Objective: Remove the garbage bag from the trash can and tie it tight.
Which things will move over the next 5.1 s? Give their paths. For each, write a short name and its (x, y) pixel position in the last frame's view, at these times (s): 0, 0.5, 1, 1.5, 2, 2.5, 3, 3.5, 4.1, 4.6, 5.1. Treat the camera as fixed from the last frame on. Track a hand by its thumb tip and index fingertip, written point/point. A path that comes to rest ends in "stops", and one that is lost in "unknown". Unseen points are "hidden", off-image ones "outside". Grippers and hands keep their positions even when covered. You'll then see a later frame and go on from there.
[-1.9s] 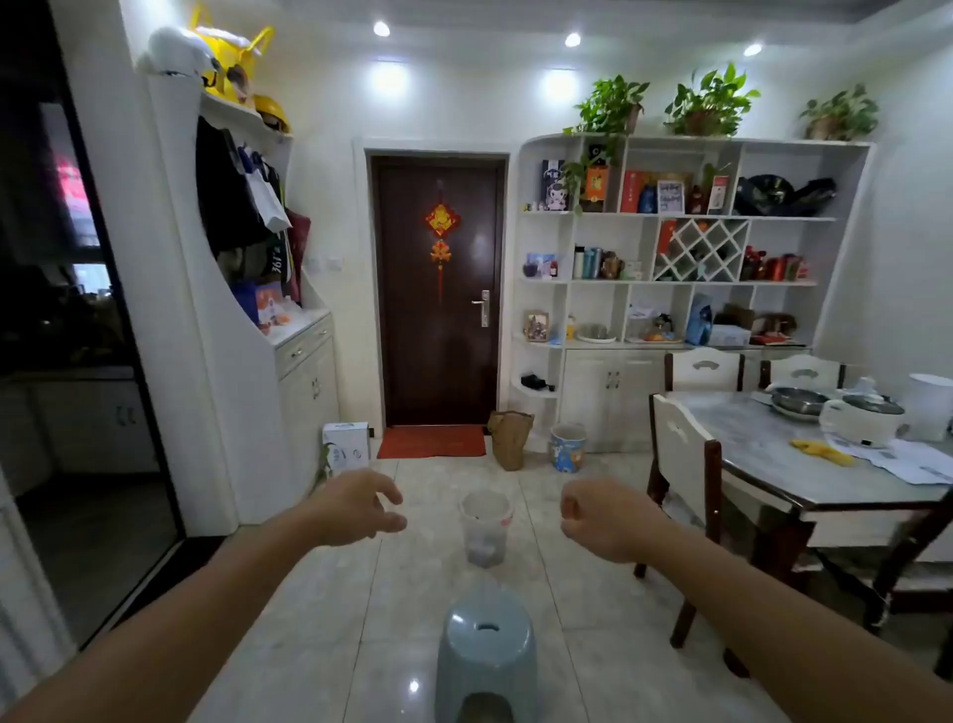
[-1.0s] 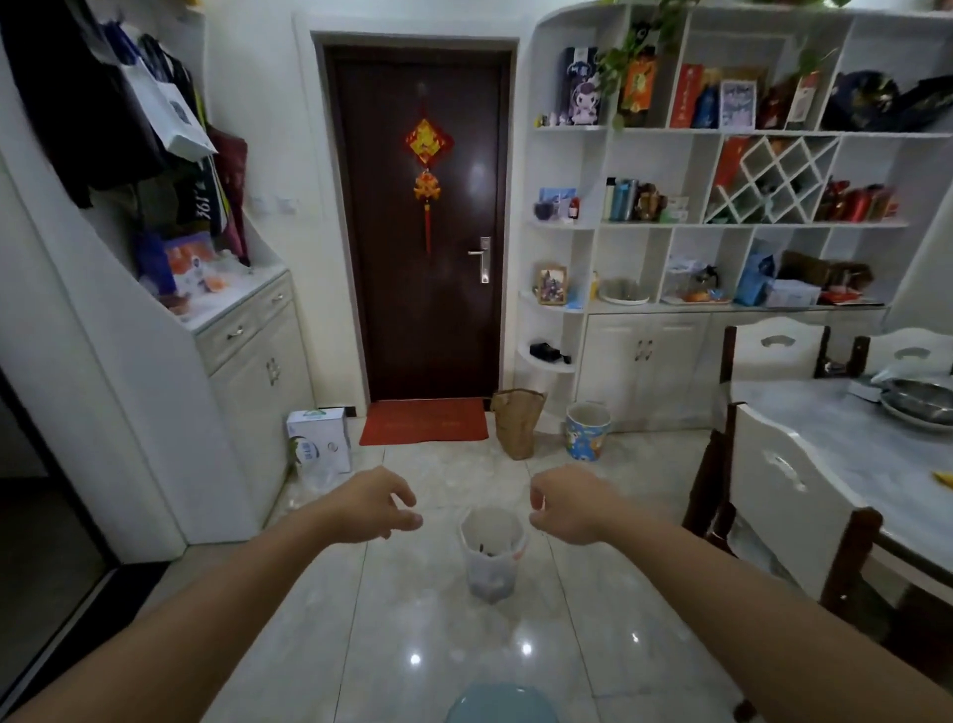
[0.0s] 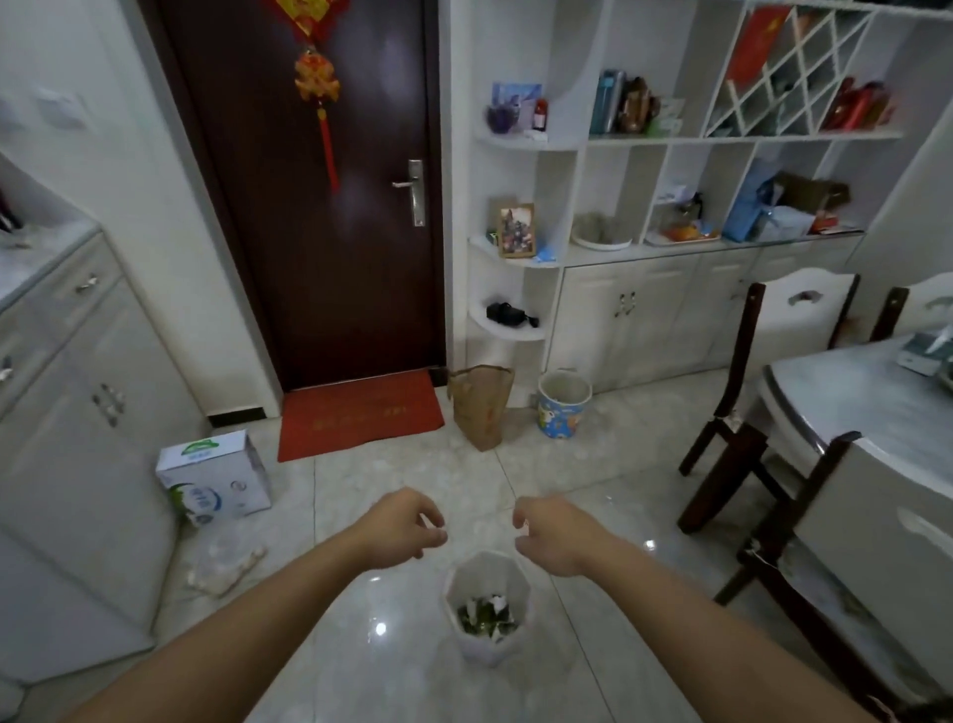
translucent garbage bag with scraps: (485, 604) (485, 604) (485, 604) (489, 608) (485, 630) (482, 631) (484, 631) (485, 632) (487, 634) (487, 633) (485, 625)
left hand: (447, 531)/(443, 524) (474, 461)/(465, 462) (461, 539)/(450, 535) (449, 595)/(450, 591) (447, 645)/(448, 637) (449, 652)/(467, 661) (463, 682)/(468, 672) (461, 690)/(456, 684) (485, 687)/(485, 683) (480, 689)/(484, 683) (521, 661)/(512, 648)
right hand: (516, 535)/(518, 520) (508, 461)/(507, 463) (496, 541)/(495, 534) (514, 579)/(520, 562) (513, 590)/(511, 582) (528, 637)/(522, 635) (530, 649)/(530, 649) (527, 659)/(524, 654) (520, 683)/(517, 677) (532, 637)/(526, 641) (541, 638)/(539, 636)

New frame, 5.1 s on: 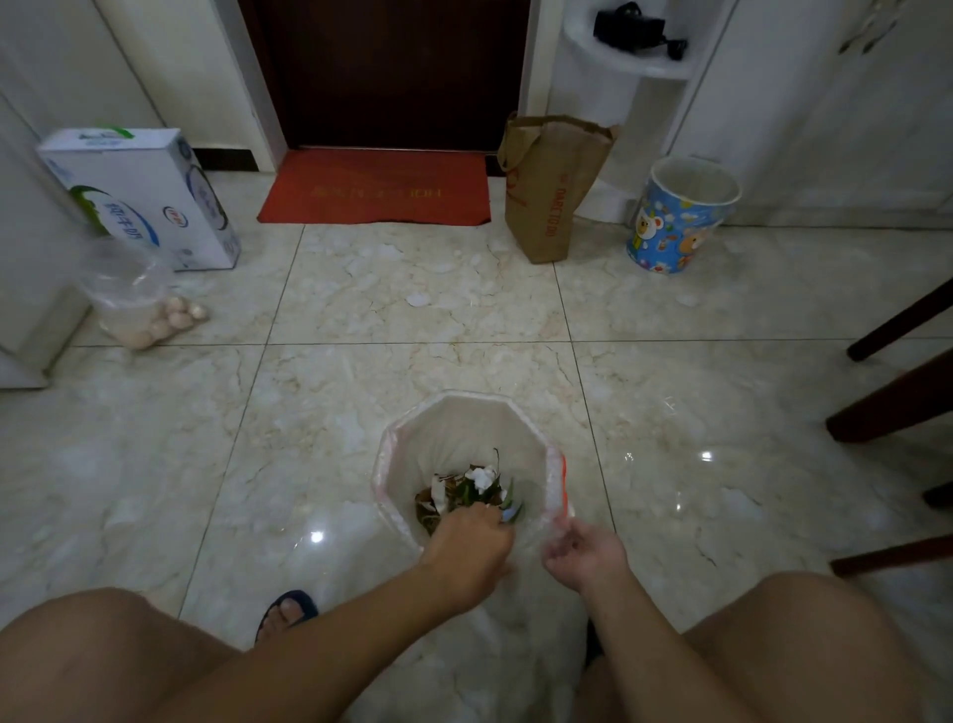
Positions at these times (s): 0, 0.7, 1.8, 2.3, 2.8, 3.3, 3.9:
translucent garbage bag with scraps: (468, 477) (467, 482) (467, 480) (460, 495) stops
left hand: (509, 553)/(499, 525) (461, 561)/(470, 563) (456, 546)/(449, 547) (423, 555)/(427, 565) (418, 590)/(425, 592) (422, 587)/(425, 585) (376, 527)/(379, 526)
right hand: (560, 523)/(557, 519) (568, 483)/(566, 485) (524, 420)/(520, 424) (498, 415)/(496, 414) (496, 438)/(493, 444) (500, 437)/(497, 438) (511, 445)/(502, 445)

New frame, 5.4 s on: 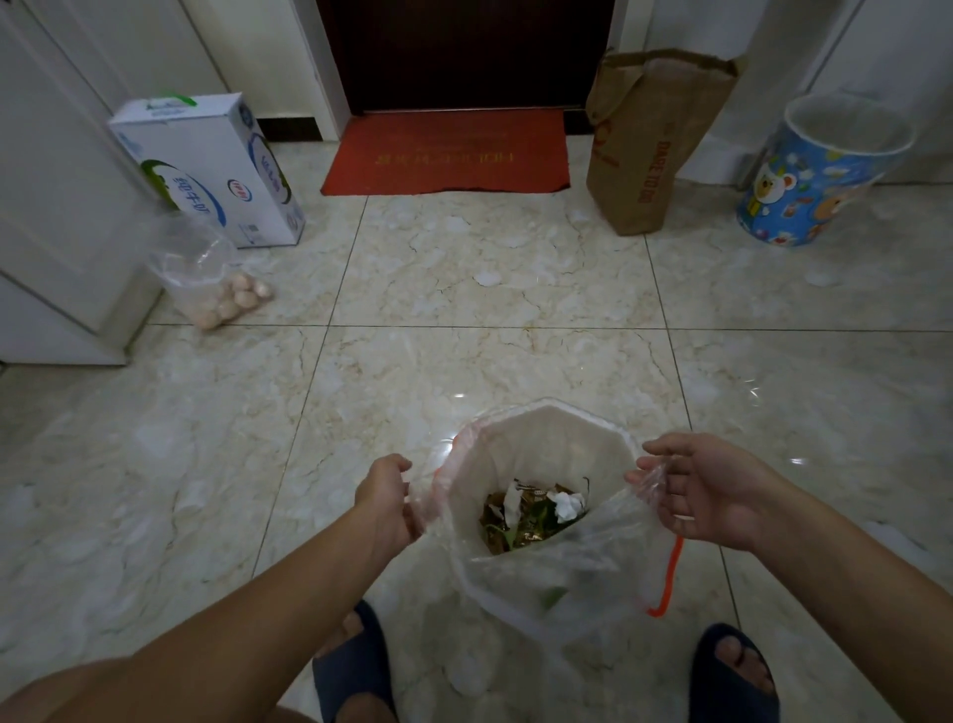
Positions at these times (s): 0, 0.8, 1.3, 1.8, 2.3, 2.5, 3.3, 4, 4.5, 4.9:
translucent garbage bag with scraps: (539, 514) (540, 512) (546, 505) (550, 505) (559, 493) (565, 490) (574, 504) (576, 539) (627, 570) (604, 550)
left hand: (413, 471)/(422, 482) (415, 490)/(422, 485) (444, 401)/(450, 408) (466, 429)/(461, 444) (469, 362)/(491, 365) (494, 354)/(516, 370) (488, 420)/(538, 420) (609, 468)/(612, 409) (643, 538)/(671, 436) (648, 521)/(622, 453)
right hand: (638, 455)/(629, 468) (629, 463)/(622, 476) (639, 461)/(645, 461) (646, 448)/(648, 459) (663, 439)/(650, 441) (674, 429)/(658, 412) (711, 403)/(631, 377) (589, 466)/(567, 465) (611, 487)/(598, 535) (625, 474)/(645, 497)

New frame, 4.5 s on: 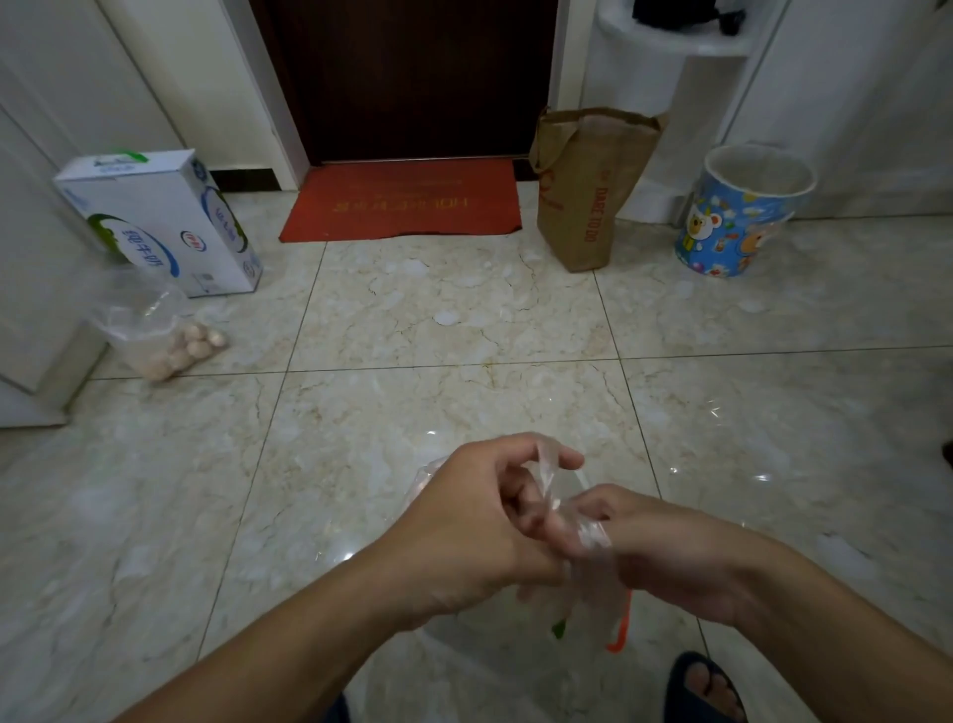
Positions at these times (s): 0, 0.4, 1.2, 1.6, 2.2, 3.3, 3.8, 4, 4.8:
translucent garbage bag with scraps: (551, 608) (539, 589) (510, 571) (507, 580) (517, 554) (516, 508) (508, 474) (506, 446) hidden
left hand: (570, 574)/(592, 471) (574, 557)/(553, 489) (371, 539)/(352, 552) (409, 567)/(403, 580) (369, 505)/(364, 505) (517, 459)/(539, 442) (513, 445)/(523, 430) (498, 429)/(505, 413) unknown
right hand: (525, 528)/(524, 576) (558, 510)/(576, 532) (648, 486)/(647, 465) (604, 479)/(615, 490) (668, 467)/(669, 464) (547, 450)/(516, 436) (524, 424)/(497, 420) (505, 398)/(486, 421) unknown

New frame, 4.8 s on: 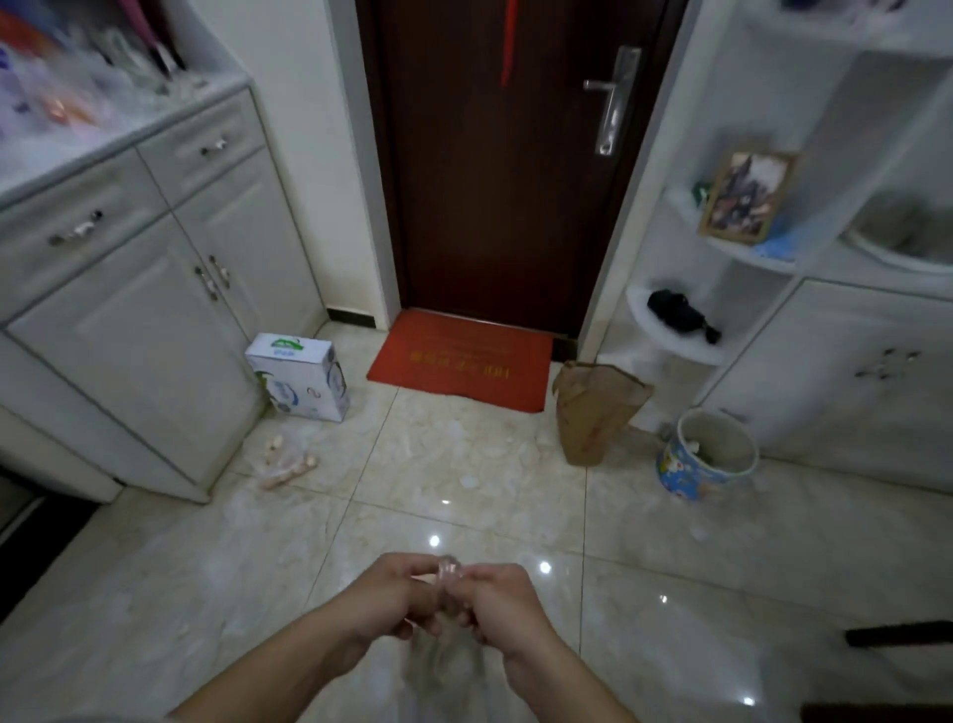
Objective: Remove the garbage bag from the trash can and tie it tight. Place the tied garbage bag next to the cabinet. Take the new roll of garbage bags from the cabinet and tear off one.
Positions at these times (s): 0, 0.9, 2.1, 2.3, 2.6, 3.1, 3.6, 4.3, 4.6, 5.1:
translucent garbage bag with scraps: (444, 663) (309, 347) (321, 176) (295, 182) (292, 205) (307, 256) (303, 241) (327, 253) (327, 253) hidden
left hand: (436, 612)/(471, 594) (307, 295)/(332, 285) (278, 173)/(266, 169) (262, 179)/(241, 168) (244, 219)/(230, 197) (240, 233)/(224, 207) (266, 233)/(257, 236) (216, 157)/(209, 171) (190, 136)/(176, 152) (84, 237)/(63, 260)
right hand: (441, 569)/(437, 594) (326, 301)/(326, 298) (314, 160)/(313, 154) (308, 168)/(306, 165) (306, 195)/(306, 193) (307, 244)/(309, 249) (296, 230)/(304, 233) (223, 137)/(229, 144) (196, 121)/(203, 127) (90, 208)/(99, 207)

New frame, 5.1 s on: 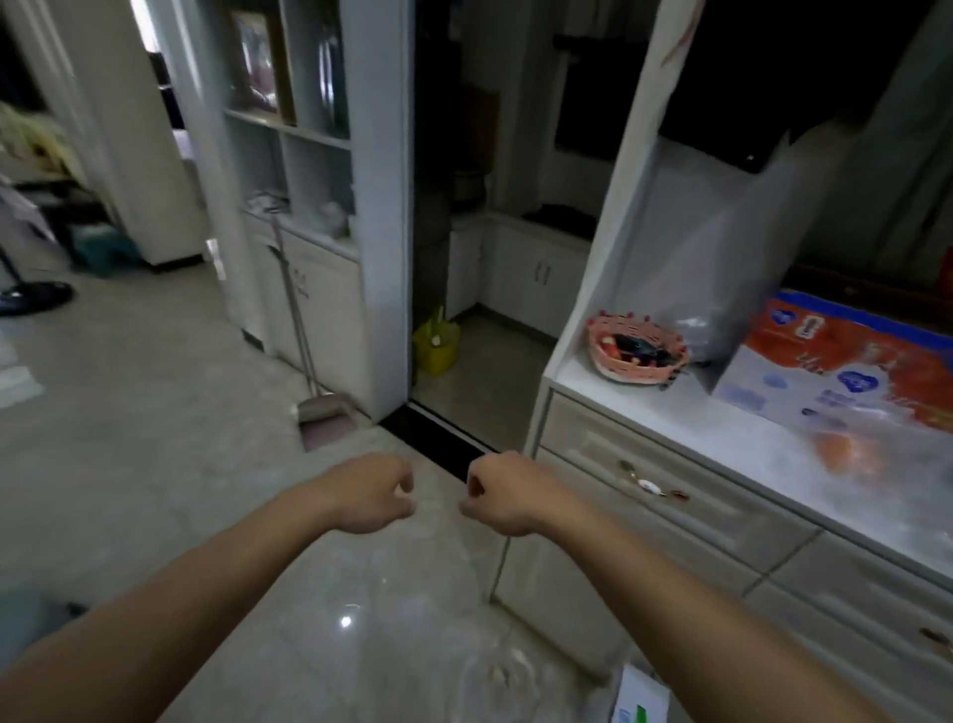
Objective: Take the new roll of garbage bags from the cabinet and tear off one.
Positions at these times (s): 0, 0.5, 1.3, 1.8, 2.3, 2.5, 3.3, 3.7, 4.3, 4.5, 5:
roll of garbage bags: hidden hidden hidden (237, 153) (276, 177) (289, 185) (329, 209) (299, 187) (240, 164) (222, 167) (206, 168)
left hand: (418, 499)/(411, 484) (196, 392)/(199, 389) (154, 246)/(145, 257) (153, 193)/(147, 197) (229, 175)/(228, 181) (253, 179)/(253, 184) (280, 194)/(284, 199) (279, 183)/(289, 188) (239, 184)/(261, 171) (228, 189)/(234, 183) (216, 177)/(214, 187)
right hand: (460, 500)/(481, 507) (245, 383)/(259, 390) (212, 240)/(227, 247) (203, 192)/(213, 198) (270, 183)/(270, 184) (295, 196)/(294, 193) (329, 216)/(342, 223) (310, 198)/(303, 197) (252, 170)/(248, 174) (235, 173)/(230, 180) (219, 176)/(218, 184)

